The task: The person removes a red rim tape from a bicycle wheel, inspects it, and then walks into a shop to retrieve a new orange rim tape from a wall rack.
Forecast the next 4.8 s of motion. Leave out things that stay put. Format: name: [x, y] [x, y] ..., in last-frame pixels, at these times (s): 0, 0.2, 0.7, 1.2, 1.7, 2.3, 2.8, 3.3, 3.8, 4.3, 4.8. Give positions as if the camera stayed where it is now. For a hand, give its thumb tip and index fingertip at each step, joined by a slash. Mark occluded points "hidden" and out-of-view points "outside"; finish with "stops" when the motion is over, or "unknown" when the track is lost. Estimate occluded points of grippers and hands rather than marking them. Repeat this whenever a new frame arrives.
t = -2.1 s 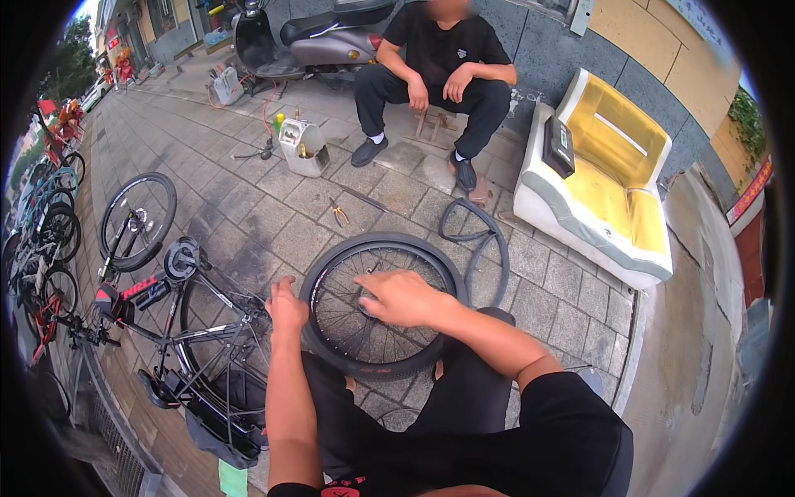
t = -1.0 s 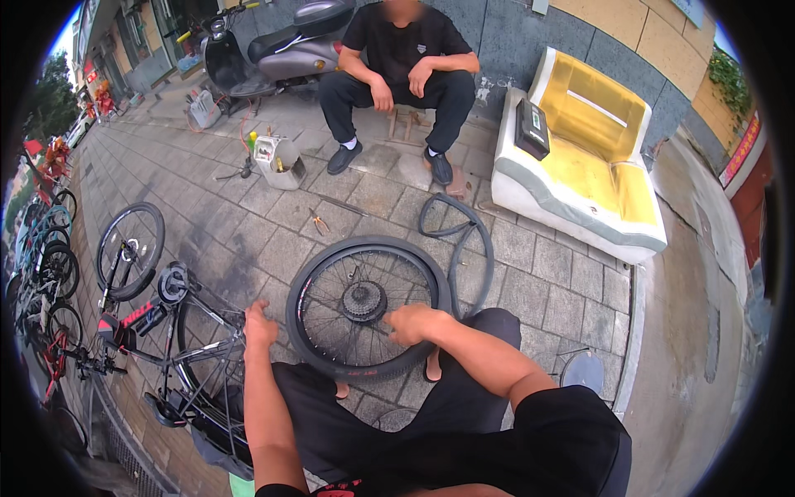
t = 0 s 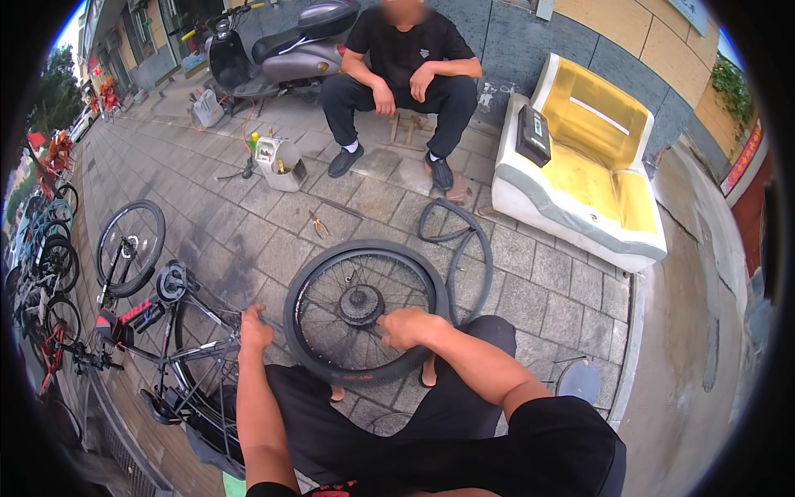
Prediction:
left hand: [262, 326]/[261, 308] [263, 325]/[262, 307] [263, 327]/[261, 309] [267, 325]/[263, 305] [270, 318]/[268, 301] [280, 316]/[271, 297] [283, 325]/[274, 305] [278, 320]/[264, 310] [354, 373]/[340, 383] [350, 368]/[344, 381] [353, 368]/[335, 386]
right hand: [388, 341]/[388, 328] [389, 341]/[387, 324] [384, 332]/[379, 310] [309, 274]/[312, 199] [282, 332]/[255, 287] [173, 310]/[159, 206] [409, 329]/[408, 318] [409, 366]/[408, 361] [388, 337]/[381, 307] [426, 244]/[437, 218] [401, 299]/[403, 290]

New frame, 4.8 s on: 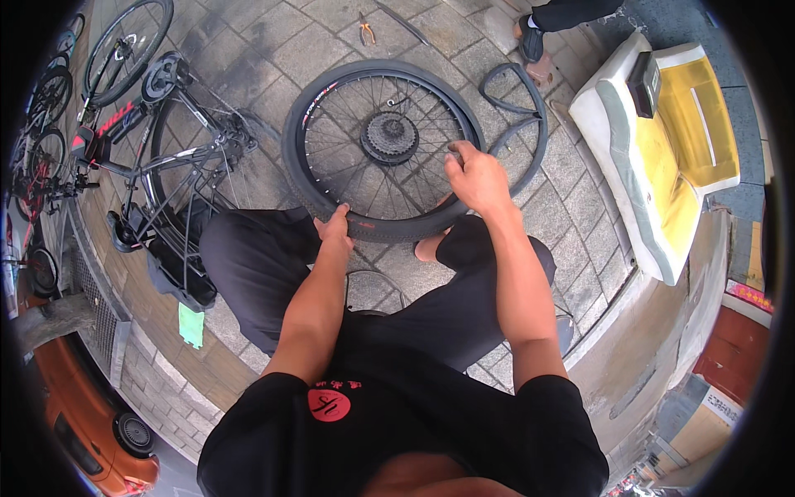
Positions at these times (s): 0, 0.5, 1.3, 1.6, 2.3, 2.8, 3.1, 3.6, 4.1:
spoked bicycle wheel with hub motor: [389, 139] [388, 123] [376, 122] [375, 121] [370, 123] [371, 123] [370, 122] [374, 121] [379, 108]
black knobby bicycle tire: [384, 150] [382, 135] [370, 134] [370, 132] [364, 136] [363, 131] [360, 127] [376, 97] [482, 53]
left hand: [350, 207]/[322, 219] [316, 173]/[312, 178] [310, 178]/[306, 185] [312, 180]/[305, 186] [313, 180]/[310, 185] [315, 191]/[319, 193] [329, 189]/[332, 188] [333, 168]/[335, 181] [323, 140]/[328, 151]
right hand: [453, 159]/[458, 148] [439, 169]/[443, 162] [419, 190]/[426, 182] [365, 216]/[367, 188] [337, 211]/[339, 198] [348, 193]/[349, 182] [346, 192]/[348, 181] [414, 109]/[415, 102] [530, 64]/[536, 54]

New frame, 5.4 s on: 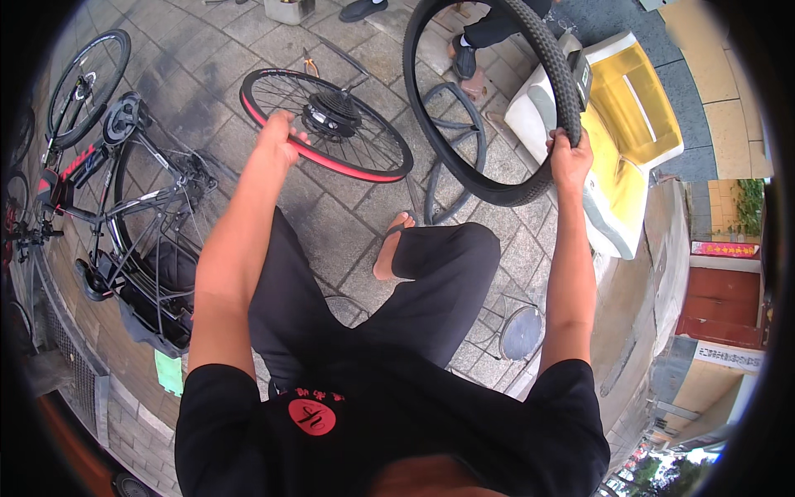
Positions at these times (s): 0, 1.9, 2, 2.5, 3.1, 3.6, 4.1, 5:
spoked bicycle wheel with hub motor: [330, 118] [342, 104] [339, 101] [337, 94] [327, 147] [333, 154] [321, 163] [323, 168]
black knobby bicycle tire: [492, 94] [500, 227] stops
red rim tape: [320, 158] [335, 120] [332, 119] [337, 91] [303, 148] [330, 157] [292, 168] [277, 175]
left hand: [292, 113]/[291, 117] [289, 91]/[292, 84] [283, 92]/[287, 83] [320, 67]/[324, 66] [314, 113]/[322, 103] [340, 146]/[345, 121] [302, 146]/[308, 128] [290, 149]/[288, 142]
right hand: [560, 133]/[561, 127] [450, 168]/[451, 157] [418, 161]/[421, 142] [387, 169]/[392, 155] [315, 257]/[326, 238] [326, 265]/[336, 247] [315, 273]/[326, 251] [312, 272]/[320, 248]

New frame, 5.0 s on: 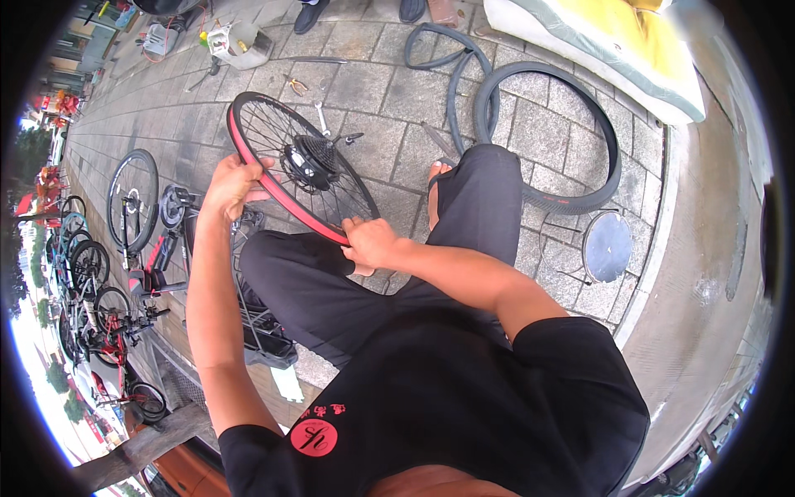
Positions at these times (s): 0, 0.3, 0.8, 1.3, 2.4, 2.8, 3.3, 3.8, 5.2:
spoked bicycle wheel with hub motor: [308, 164] [311, 162] [309, 163] [311, 163] [324, 162] [308, 163] [293, 155] [301, 161] [300, 184]
red rim tape: [273, 189] [276, 177] [283, 179] [279, 183] [269, 166] [272, 144] [284, 136] [285, 128] [291, 125]
left hand: [263, 167]/[266, 162] [269, 170]/[270, 151] [275, 168]/[274, 147] [276, 163]/[274, 152] [278, 153]/[279, 157] [304, 154]/[306, 159] [324, 151]/[323, 156] [332, 143]/[312, 140] [330, 139]/[309, 133]
right hand: [348, 252]/[350, 229] [351, 248]/[355, 227] [351, 246]/[358, 228] [349, 248]/[355, 229] [305, 220]/[303, 196] [313, 196]/[314, 180] [326, 173]/[335, 166] [344, 174]/[336, 157] [331, 158]/[337, 142]

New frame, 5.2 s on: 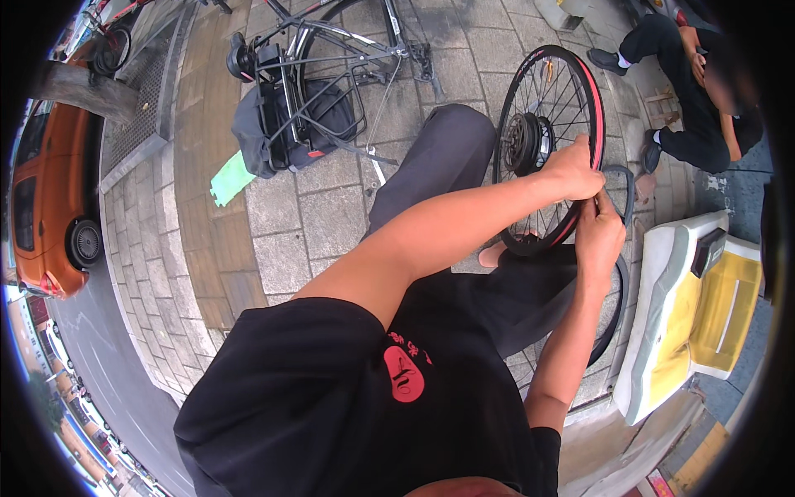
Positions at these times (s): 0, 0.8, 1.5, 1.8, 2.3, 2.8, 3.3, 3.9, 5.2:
spoked bicycle wheel with hub motor: [537, 147] [538, 146] [550, 150] [554, 149] [556, 151] [555, 145] [560, 133] [569, 136] [556, 147]
red rim tape: [598, 137] [599, 157] [593, 170] [589, 171] [582, 172] [577, 196] [573, 209] [582, 202] [588, 211]
left hand: [594, 178]/[579, 143] [595, 181]/[588, 148] [592, 187]/[583, 149] [591, 185]/[580, 149] [586, 182]/[572, 141] [572, 154]/[565, 128] [579, 108]/[575, 102] [587, 106]/[584, 104] [580, 87]/[580, 90]
right hand: [590, 193]/[595, 187] [593, 188]/[599, 194] [595, 198]/[592, 200] [592, 190]/[583, 189] [589, 178]/[577, 183] [605, 182]/[593, 183] [595, 189]/[590, 196] [604, 179]/[597, 185] [618, 181]/[612, 178]

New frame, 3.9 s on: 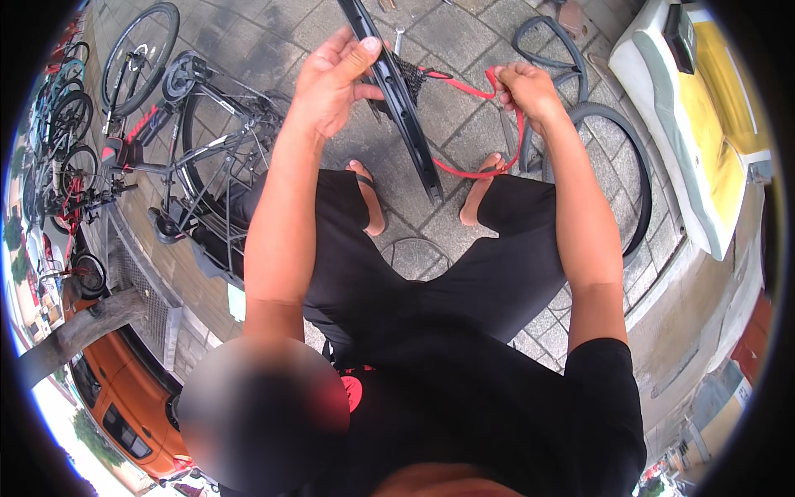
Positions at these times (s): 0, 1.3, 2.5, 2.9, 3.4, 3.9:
spoked bicycle wheel with hub motor: [393, 89] [397, 108] [403, 115] [409, 108] [390, 73] [374, 45]
red rim tape: [494, 114] [496, 130] [419, 133] [419, 118] [382, 79] [366, 49]
left hand: [373, 44]/[381, 36] [350, 33]/[363, 29] [373, 24]/[369, 19] [379, 75]/[396, 80] [406, 99]/[386, 62] [374, 55]/[348, 12]
right hand: [498, 70]/[496, 81] [503, 68]/[494, 71] [404, 68]/[393, 70] [393, 36]/[386, 44] outside outside

